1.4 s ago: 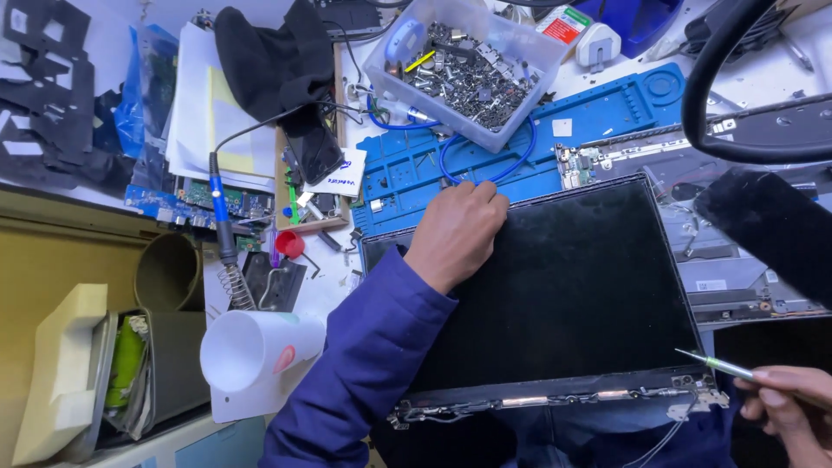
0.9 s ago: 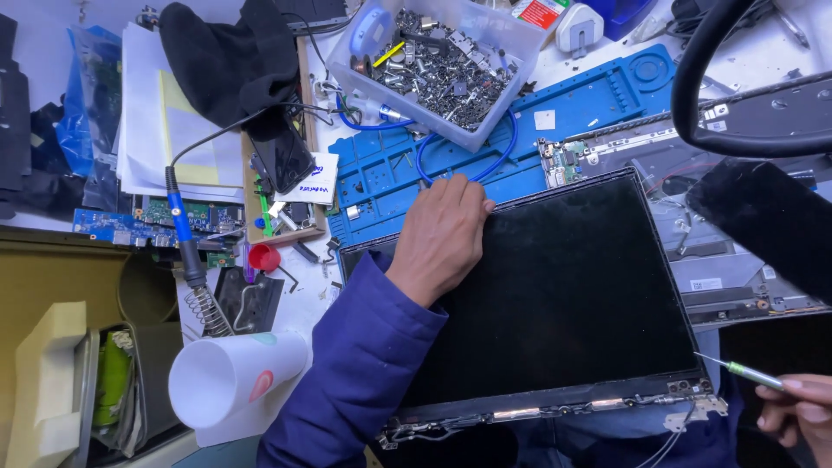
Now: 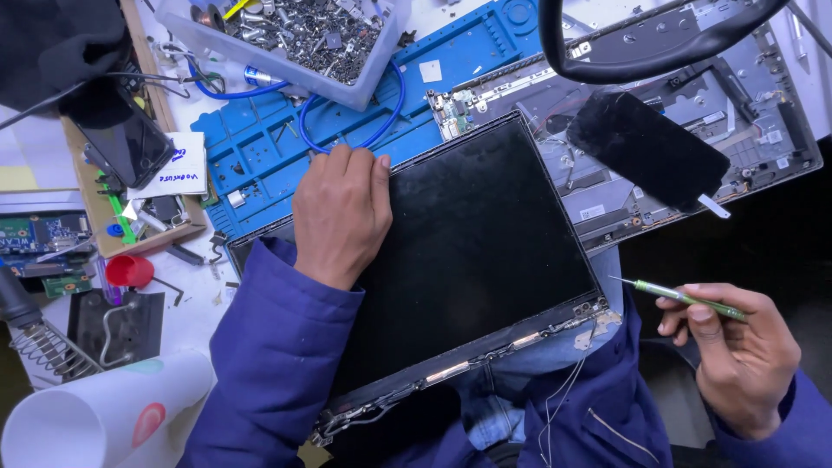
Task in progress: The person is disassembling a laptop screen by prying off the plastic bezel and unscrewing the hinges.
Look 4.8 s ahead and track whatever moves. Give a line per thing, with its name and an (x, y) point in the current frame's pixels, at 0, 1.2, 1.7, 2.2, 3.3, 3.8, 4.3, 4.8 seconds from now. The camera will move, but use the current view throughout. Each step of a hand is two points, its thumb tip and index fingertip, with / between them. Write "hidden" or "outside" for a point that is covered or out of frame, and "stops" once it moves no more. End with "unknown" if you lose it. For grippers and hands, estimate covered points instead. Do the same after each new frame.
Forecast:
laptop screen assembly: (419, 273) (423, 275) (422, 270) (412, 277) (396, 281) (393, 280) (397, 283) (399, 283)
green precision screwdriver: (679, 296) (650, 326) (647, 320) (618, 333) (630, 331) (586, 316) (595, 324) (609, 326)
left hand: (384, 161)/(368, 180) (377, 163)/(363, 186) (376, 162)/(364, 186) (402, 170)/(363, 185) (445, 222)/(366, 179) (407, 181)/(368, 184) (414, 181)/(370, 180) (413, 185)/(372, 184)
right hand: (690, 305)/(692, 289) (663, 347)/(665, 333) (670, 332)/(660, 326) (637, 357)/(633, 339) (627, 343)/(633, 317) (623, 330)/(594, 321) (621, 356)/(605, 324) (605, 342)/(665, 372)

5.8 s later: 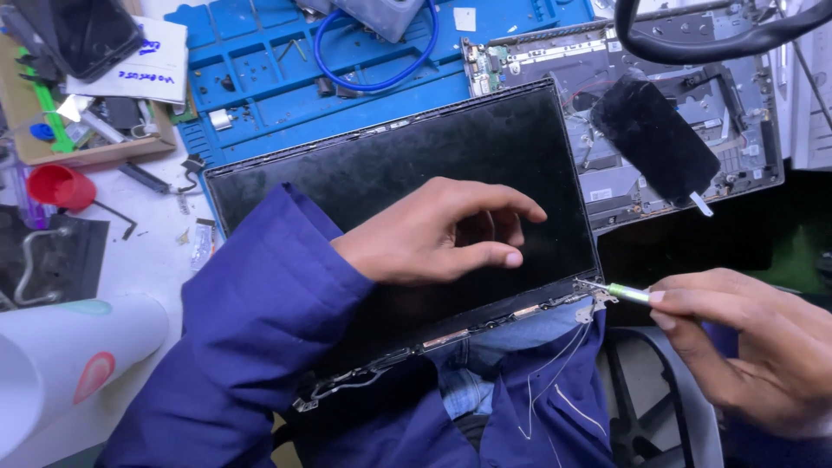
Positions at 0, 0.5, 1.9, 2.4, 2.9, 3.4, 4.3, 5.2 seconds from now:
laptop screen assembly: (410, 237) (404, 235) (395, 234) stops
green precision screwdriver: (634, 295) (597, 292) (591, 300) (595, 295) (594, 295) (604, 294) (624, 298) (629, 297)
left hand: (519, 259)/(545, 221) (509, 250)/(504, 261) (491, 231)/(497, 244) (492, 232)/(496, 243) (493, 231)/(497, 244) (492, 232)/(495, 245) (476, 235)/(493, 260) (492, 236)/(496, 246)
right hand: (655, 311)/(656, 290) (615, 315)/(609, 299) (607, 312)/(616, 310) (612, 327)/(609, 302) (606, 316)/(598, 283) (626, 316)/(617, 300) (649, 307)/(635, 303) (629, 301)/(670, 330)

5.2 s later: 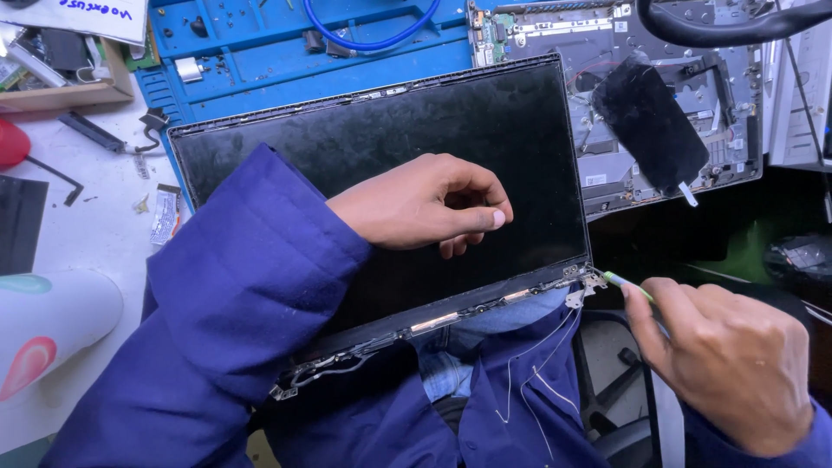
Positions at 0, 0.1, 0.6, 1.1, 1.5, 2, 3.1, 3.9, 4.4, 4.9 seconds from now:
laptop screen assembly: (397, 212) (397, 211) (398, 212) (400, 211) (400, 210) (403, 214) (439, 277) (353, 259) stops
green precision screwdriver: (627, 286) (625, 285) (627, 281) (623, 279) (635, 284) (643, 289) hidden (267, 398) (259, 403) (254, 412)
left hand: (503, 219)/(504, 230) (503, 218)/(504, 229) (506, 218)/(507, 228) (505, 218)/(508, 229) (506, 216)/(509, 227) (510, 223)/(513, 233) (337, 376)/(340, 360) (274, 420)/(257, 374) (270, 426)/(256, 377) (266, 433)/(265, 379)
right hand: (627, 290)/(665, 319) (620, 287)/(668, 328) (620, 318)/(622, 249) (650, 299)/(622, 262) (634, 293)/(627, 262) (668, 304)/(664, 297) (616, 240)/(604, 224) (305, 383)/(275, 406) (296, 392)/(269, 408) (281, 413)/(264, 415)

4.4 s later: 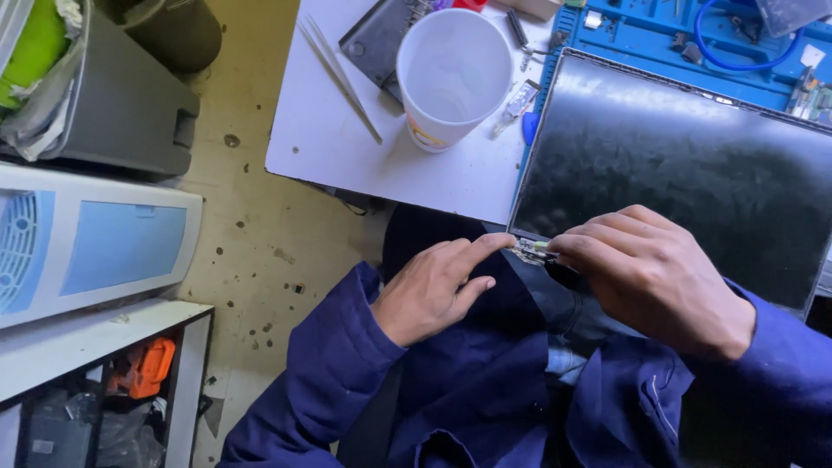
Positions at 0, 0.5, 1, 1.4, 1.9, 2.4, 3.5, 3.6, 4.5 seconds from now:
green precision screwdriver: (543, 246) (547, 246) (555, 247) (544, 248) (536, 251) (545, 250) (561, 243) (566, 243) (558, 248)
left hand: (490, 284)/(513, 239) (495, 283)/(519, 244) (493, 278)/(525, 233) (494, 281)/(525, 231) (496, 285)/(524, 236) (495, 287)/(524, 237) (503, 284)/(527, 234) (507, 275)/(523, 225) (504, 277)/(515, 241)
right hand: (580, 251)/(554, 251) (570, 256)/(555, 251) (587, 257)/(565, 255) (548, 270)/(563, 252) (558, 274)/(544, 270) (544, 279)/(561, 250) (573, 262)/(572, 250) (579, 262)/(579, 251) (571, 266)/(567, 256)

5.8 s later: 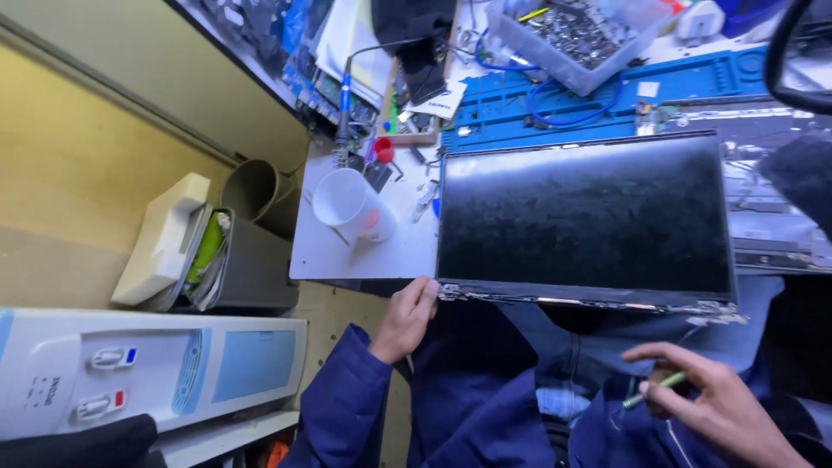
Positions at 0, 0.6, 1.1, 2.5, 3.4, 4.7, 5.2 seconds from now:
laptop screen assembly: (582, 224) (597, 209) (589, 201) (570, 193) (558, 193) (563, 196) (566, 195)
green precision screwdriver: (654, 389) (692, 354) (712, 321) (486, 286) (479, 288) hidden hidden
left hand: (433, 281)/(429, 309) (458, 290)/(462, 308) (479, 290)/(460, 314) (483, 291)/(481, 281) (485, 292)/(479, 284) (481, 284)/(484, 281) (480, 285)/(484, 280)
right hand: (645, 385)/(624, 363) (700, 350)/(705, 281) (717, 311)/(721, 302) (504, 295)/(495, 289) (497, 291)/(488, 294) (502, 292)/(494, 298) (503, 297)/(503, 299)

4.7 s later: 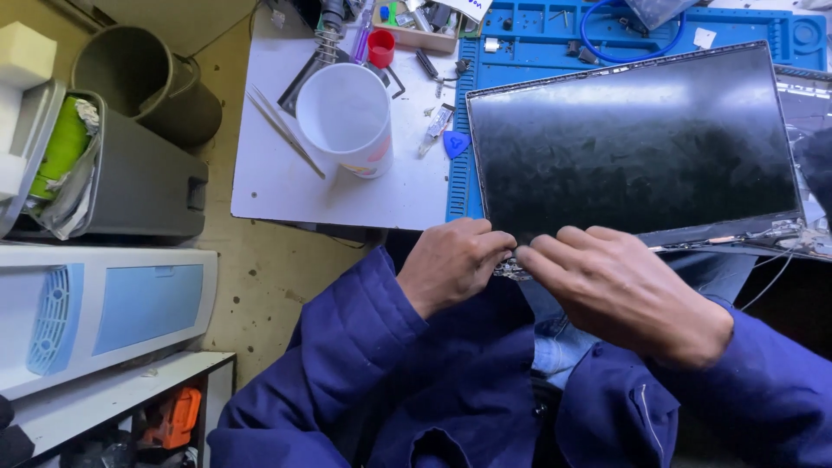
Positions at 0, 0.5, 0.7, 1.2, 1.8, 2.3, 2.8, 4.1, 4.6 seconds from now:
laptop screen assembly: (634, 159) (639, 159) (645, 157) (652, 160) (661, 159) (645, 158) (638, 162) stops
green precision screwdriver: hidden hidden hidden hidden (545, 260) (531, 269) (516, 267) hidden hidden
left hand: (507, 251)/(509, 245) (507, 252)/(510, 245) (508, 250)/(511, 245) (509, 251)/(513, 243) (527, 257)/(527, 260) (476, 235)/(487, 249) (498, 271)/(490, 277) (495, 247)/(475, 267) (487, 259)/(494, 252)
right hand: (553, 268)/(542, 275) (551, 273)/(551, 276) (529, 281)/(542, 273) (554, 270)/(536, 270) (568, 268)/(555, 266) (552, 276)/(542, 277) (534, 272)/(526, 274) (540, 271)/(501, 264) (545, 275)/(501, 264)

